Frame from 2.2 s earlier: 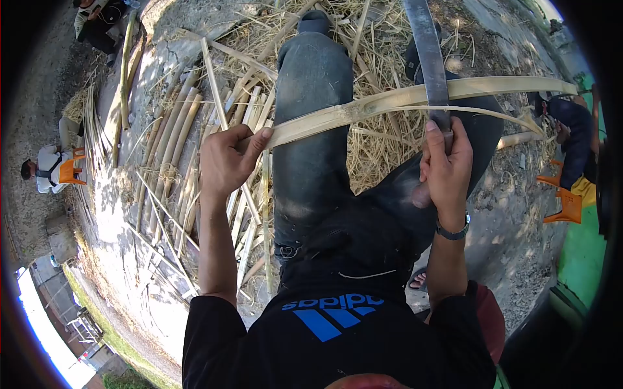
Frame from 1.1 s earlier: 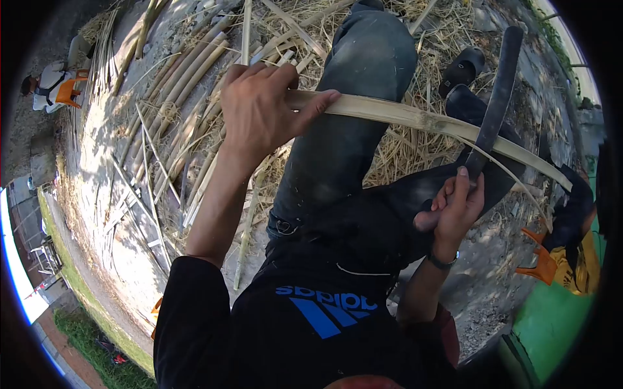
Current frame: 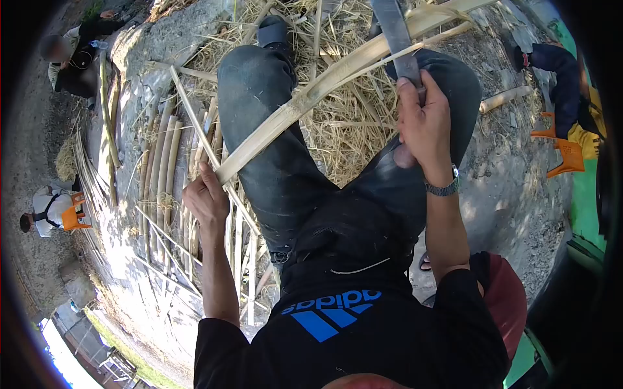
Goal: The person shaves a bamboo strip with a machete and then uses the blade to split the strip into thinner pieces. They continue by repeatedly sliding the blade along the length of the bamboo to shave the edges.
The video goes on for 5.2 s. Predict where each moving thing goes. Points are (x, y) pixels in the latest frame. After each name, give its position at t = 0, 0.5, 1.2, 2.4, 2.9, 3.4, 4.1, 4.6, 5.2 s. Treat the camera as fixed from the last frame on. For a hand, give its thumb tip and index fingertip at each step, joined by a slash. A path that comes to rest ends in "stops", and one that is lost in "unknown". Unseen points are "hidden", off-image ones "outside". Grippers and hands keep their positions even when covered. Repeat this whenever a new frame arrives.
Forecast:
machete with wooden handle: (403, 53) (336, 40) (239, 119) (232, 88) (229, 89) (242, 67) outside (202, 13) outside
long flat bamboo strip: (326, 84) (310, 74) (287, 67) (266, 89) (273, 101) (286, 95) (178, 19) (235, 38) (209, 114)
left hand: (203, 159)/(215, 184) (213, 164)/(228, 184) (219, 167)/(234, 188) (243, 186)/(243, 192) (245, 185)/(243, 186) (228, 175)/(239, 200) (197, 105)/(242, 117) (98, 98)/(72, 98) (152, 143)/(141, 146)
right hand: (400, 79)/(400, 85) (347, 83)/(354, 89) (284, 150)/(295, 146) (291, 121)/(301, 115) (277, 122)/(289, 116) (267, 127)/(283, 119) (188, 69)/(216, 34) (339, 61)/(327, 37) (385, 9)/outside

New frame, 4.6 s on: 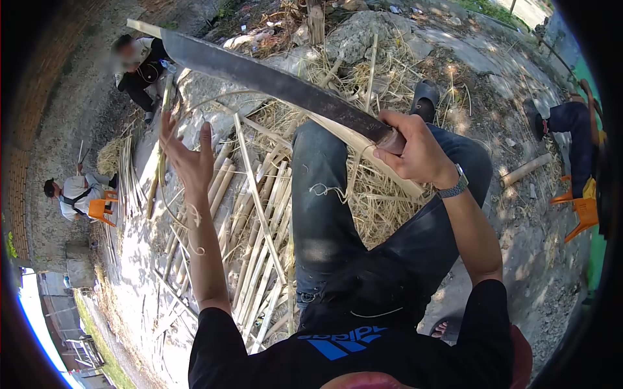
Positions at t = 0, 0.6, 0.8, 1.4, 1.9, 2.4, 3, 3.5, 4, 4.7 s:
machete with wooden handle: (297, 91) (388, 57) (378, 56) (254, 204) (324, 72) (329, 111) (314, 142) (354, 109) (320, 137) (413, 56)
long flat bamboo strip: (316, 117) (289, 166) (261, 130) (216, 83) (239, 85) (210, 91) (225, 91) (304, 138) (310, 166) (310, 161)
left hand: (198, 121)/(174, 109) (228, 174)/(217, 173) (210, 158)/(198, 159) (205, 128)/(217, 143) (220, 155)/(228, 169) (198, 145)/(207, 162) (208, 145)/(213, 162) (263, 208)/(259, 209) (254, 258)/(251, 256) (255, 251)/(253, 247)
right hand: (382, 145)/(376, 127) (413, 112)/(420, 93) (408, 103)/(425, 81) (328, 212)/(333, 195) (367, 119)/(376, 110) (388, 145)/(398, 127) (380, 165)/(387, 142) (391, 147)/(404, 142) (357, 174)/(373, 173) (414, 59)/(423, 84)

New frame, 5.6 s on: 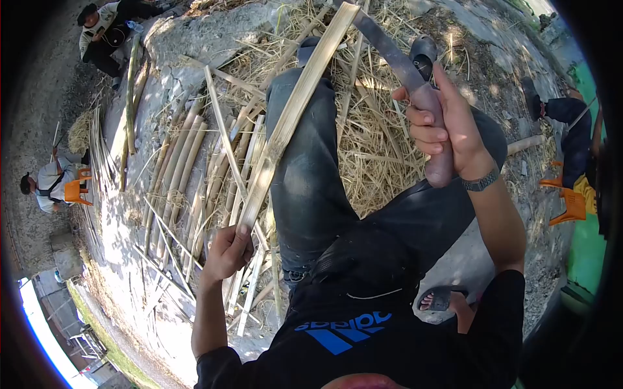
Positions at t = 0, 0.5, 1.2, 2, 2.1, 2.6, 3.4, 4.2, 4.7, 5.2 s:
machete with wooden handle: (404, 70) (379, 76) (317, 99) (353, 78) (325, 98) (381, 73) (375, 74) (366, 66) (435, 40) (353, 61)
long flat bamboo strip: (290, 119) (302, 135) (310, 123) (313, 113) (316, 118) (317, 114) (313, 112) (305, 135) (311, 132) (309, 110)
left hand: (244, 223)/(248, 250) (249, 235)/(250, 262) (261, 210)/(263, 238) (266, 185)/(259, 207) (266, 191)/(259, 211) (273, 183)/(266, 205) (263, 181)/(262, 199) (202, 260)/(211, 274) (196, 239)/(206, 259) (199, 226)/(211, 250)
right hand: (427, 65)/(400, 94) (386, 103)/(389, 100) (370, 161)/(372, 137) (364, 122)/(375, 127) (362, 137)/(372, 141) (375, 110)/(384, 120) (350, 149)/(359, 157) (386, 100)/(397, 115) (439, 68)/(435, 85) (383, 122)/(386, 126)

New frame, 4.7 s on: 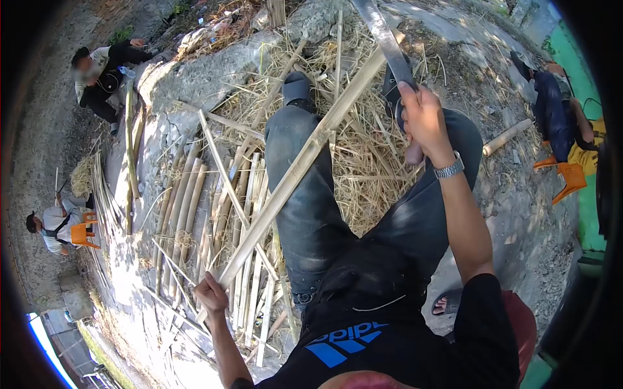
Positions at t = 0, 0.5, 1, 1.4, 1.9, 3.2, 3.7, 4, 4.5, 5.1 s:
machete with wooden handle: (395, 58) (324, 95) (372, 72) (360, 78) (375, 59) (332, 92) (350, 102) (343, 91) (320, 71) (350, 43)
long flat bamboo strip: (302, 163) (297, 143) (291, 152) (293, 145) (293, 155) (302, 147) (331, 167) (326, 170) (318, 140) (251, 133)
left hand: (207, 271)/(218, 290) (209, 259)/(222, 281) (193, 264)/(203, 286) (201, 258)/(213, 281) (210, 269)/(226, 291) (219, 262)/(235, 283) (233, 292)/(233, 308) (235, 287)/(234, 304) (250, 256)/(251, 270) (230, 268)/(239, 284)
right hand: (403, 84)/(403, 101) (357, 144)/(363, 147) (388, 107)/(394, 120) (371, 111)/(373, 131) (335, 159)/(346, 164) (351, 130)/(362, 149) (374, 138)/(374, 152) (370, 128)/(373, 156) (353, 121)/(351, 149) (393, 143)/(387, 141)

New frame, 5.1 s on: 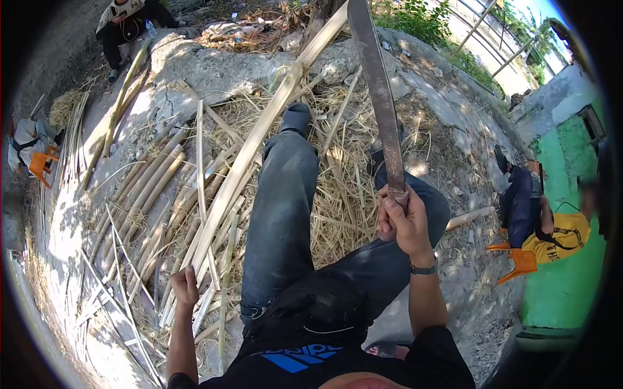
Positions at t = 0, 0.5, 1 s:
machete with wooden handle: (384, 107) (380, 109) (368, 128)
long flat bamboo strip: (253, 144) (277, 172) (269, 175)
left hand: (189, 262)/(191, 281) (167, 275)/(165, 289) (164, 278)/(166, 291)
right hand: (387, 195)/(381, 193) (398, 154)/(390, 176) (378, 164)/(373, 188)

